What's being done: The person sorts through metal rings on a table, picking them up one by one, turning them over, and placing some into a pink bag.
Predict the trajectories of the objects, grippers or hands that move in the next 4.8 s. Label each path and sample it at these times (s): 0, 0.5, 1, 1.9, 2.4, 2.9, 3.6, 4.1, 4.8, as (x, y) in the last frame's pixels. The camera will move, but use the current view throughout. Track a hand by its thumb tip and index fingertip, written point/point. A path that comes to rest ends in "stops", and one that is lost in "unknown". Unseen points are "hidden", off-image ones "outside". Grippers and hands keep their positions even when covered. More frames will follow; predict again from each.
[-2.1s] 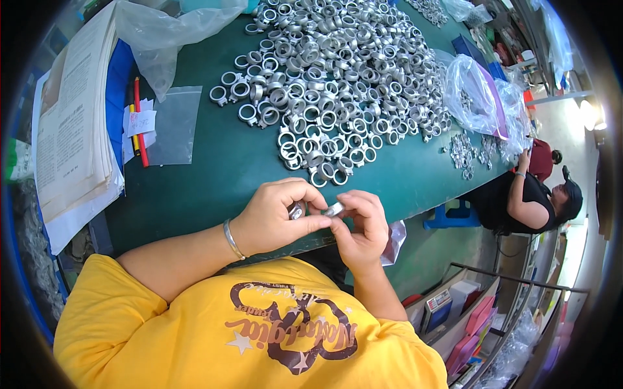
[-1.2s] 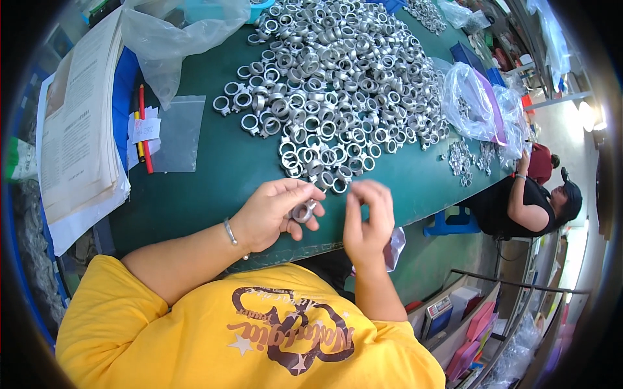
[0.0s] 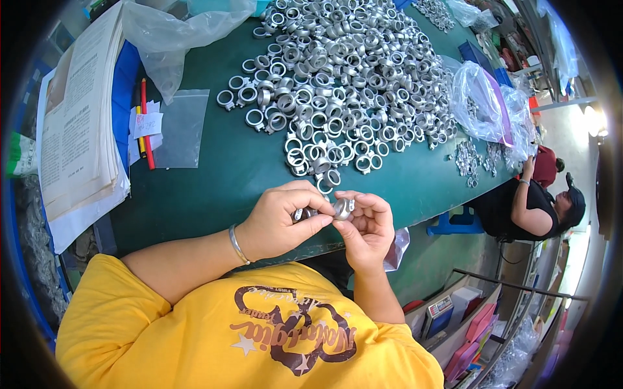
bunch of silver metal rings: (302, 214) (303, 213) (300, 209) (284, 190) (286, 190) (298, 211) (298, 206) (302, 215) (293, 201)
silver metal ring: (332, 177) (332, 177) (332, 177) (332, 177) (336, 184) (337, 204) (340, 200) (317, 204) hidden
left hand: (327, 222)/(329, 213) (327, 226)/(326, 213) (327, 215)/(329, 203) (313, 185)/(313, 184) (315, 186)/(313, 186) (326, 221)/(327, 211) (325, 216)/(323, 205) (314, 190)/(327, 191) (322, 205)/(322, 206)
right hand: (338, 221)/(358, 196) (332, 219)/(350, 206) (331, 216)/(345, 200) (455, 134)/(452, 126) (343, 184)/(346, 174) (347, 198)/(349, 180) (338, 214)/(349, 201) (335, 216)/(350, 205) (324, 218)/(339, 208)

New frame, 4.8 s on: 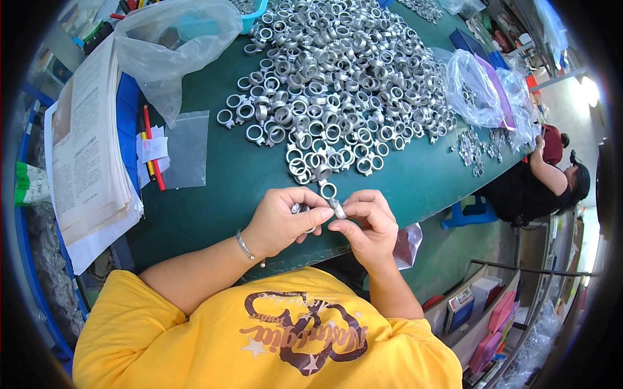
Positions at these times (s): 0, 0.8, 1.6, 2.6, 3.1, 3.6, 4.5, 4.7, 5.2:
bunch of silver metal rings: (299, 209) (306, 223) (304, 222) (305, 213) (302, 220) (301, 214) (300, 208) (300, 209) (306, 215)
silver metal ring: (322, 175) (322, 175) (322, 175) (334, 209) (335, 211) hidden hidden hidden hidden
silver metal ring: (328, 191) (328, 191) (328, 191) (328, 191) (328, 191) (328, 191) (336, 202) (332, 205) (337, 209)
left hand: (327, 211)/(327, 211) (329, 225)/(329, 219) (320, 198)/(332, 204) (330, 219)/(331, 215) (327, 215)/(331, 214) (319, 199)/(322, 198) (324, 208)/(326, 205) (326, 209)/(327, 208) (327, 219)/(329, 215)
right hand: (330, 223)/(344, 212) (346, 213)/(339, 196) (349, 210)/(350, 202) (340, 207)/(340, 197) (341, 210)/(342, 199) (474, 122)/(467, 117) (343, 198)/(334, 199) (335, 201)/(332, 200) (352, 194)/(341, 185)

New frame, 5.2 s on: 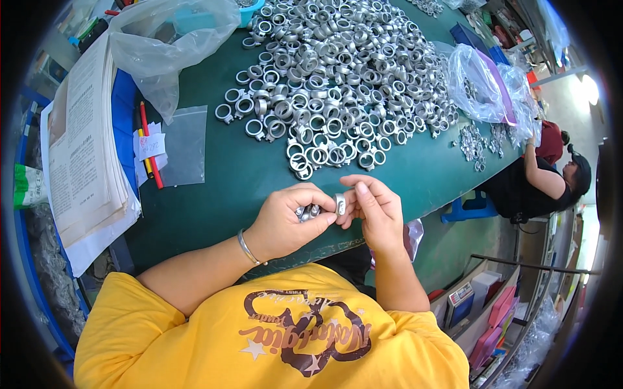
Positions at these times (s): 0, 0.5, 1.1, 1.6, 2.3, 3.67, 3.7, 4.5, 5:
bunch of silver metal rings: (308, 211) (301, 201) (300, 212) (301, 200) (302, 200) (303, 201) (303, 201) (306, 207) (308, 208)
silver metal ring: (340, 205) (345, 200) (316, 198) hidden hidden hidden hidden hidden hidden
silver metal ring: (336, 156) (336, 156) (345, 160) (334, 193) (348, 192) hidden hidden hidden hidden
silver metal ring: (348, 151) (348, 151) (348, 151) (348, 151) (348, 151) (329, 188) (329, 188) (335, 200) (346, 193)
left hand: (329, 215)/(332, 211) (326, 199)/(327, 200) (317, 189)/(321, 187) (326, 206)/(329, 199) (319, 202)/(324, 189) (327, 201)/(329, 197) (328, 203)/(329, 198) (330, 207)/(330, 200) (328, 200)/(327, 201)
right hand: (354, 189)/(343, 180) (348, 213)/(358, 187) (344, 171)/(347, 164) (337, 204)/(342, 198) (351, 204)/(363, 185) (332, 204)/(337, 195) (333, 204)/(338, 195) (345, 199)/(337, 180) (352, 207)/(357, 180)

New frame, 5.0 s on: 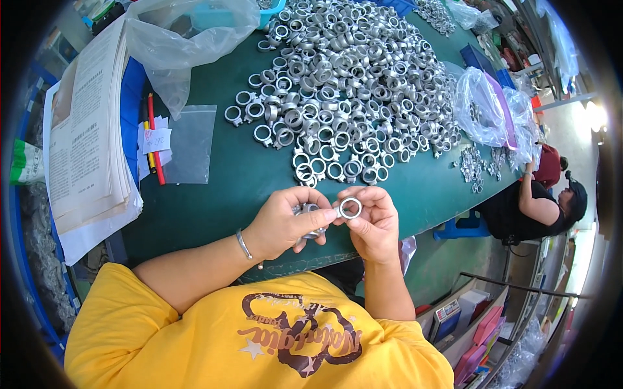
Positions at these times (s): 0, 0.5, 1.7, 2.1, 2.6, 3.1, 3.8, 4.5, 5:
bunch of silver metal rings: (310, 218) (309, 219) (307, 215) (305, 214) (302, 217) (296, 208) (307, 224) (413, 253) hidden
silver metal ring: (335, 170) (335, 170) (337, 182) (335, 206) (339, 212) (343, 211) (322, 212) hidden hidden
left hand: (330, 212)/(328, 213) (327, 212)/(328, 214) (324, 205)/(322, 204) (330, 224)/(329, 215) (328, 221)/(331, 216) (324, 209)/(325, 206) (312, 196)/(327, 202) (304, 197)/(310, 191) (304, 194)/(309, 187)
right hand: (353, 221)/(360, 195) (348, 220)/(357, 194) (343, 181)/(345, 172) (347, 204)/(355, 186) (337, 224)/(355, 198) (339, 220)/(360, 201) (349, 207)/(341, 183) (423, 242)/(424, 238) (428, 235)/(429, 233)

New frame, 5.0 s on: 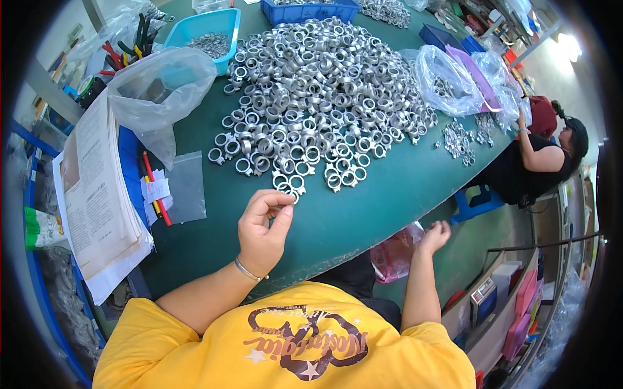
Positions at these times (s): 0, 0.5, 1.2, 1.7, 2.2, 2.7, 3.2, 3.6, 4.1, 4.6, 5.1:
silver metal ring: (334, 181) (327, 191) (315, 207) (316, 208) (312, 207) (311, 209) (313, 212) (314, 209) stops
left hand: (289, 208)/(291, 201) (299, 211)/(298, 200) (300, 208)/(310, 203) (303, 211)/(312, 204) (309, 224)/(309, 215) (309, 224)/(310, 216) (310, 223)/(310, 217) (306, 216)/(309, 208) (303, 215)/(306, 204) (297, 209)/(304, 201) (296, 208)/(303, 205)
right hand: (435, 221)/(436, 220) (321, 200)/(328, 181) (313, 222)/(342, 193) (312, 222)/(340, 197) (315, 221)/(317, 196) (316, 221)/(325, 194) (315, 221)/(315, 200) (315, 223)/(322, 200) (314, 219)/(328, 208) (316, 220)/(335, 199) (315, 217)/(323, 204)

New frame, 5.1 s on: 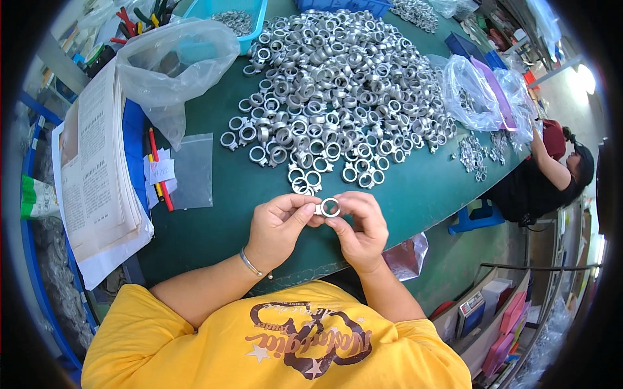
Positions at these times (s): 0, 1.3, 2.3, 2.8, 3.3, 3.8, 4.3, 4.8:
silver metal ring: (329, 207) (335, 215) (330, 215) (332, 215) (332, 225) stops
left hand: (310, 206)/(317, 203) (331, 225)/(334, 202) (319, 221)/(322, 205) (322, 225)/(323, 209) (329, 235)/(325, 225) (327, 237)/(322, 227) (326, 231)/(322, 219) (326, 228)/(321, 221)
right hand: (329, 218)/(340, 206) (347, 213)/(347, 204) (333, 223)/(339, 211) (336, 220)/(340, 208) (335, 220)/(334, 213) (332, 222)/(332, 215) (336, 223)/(337, 214) (331, 227)/(333, 218)

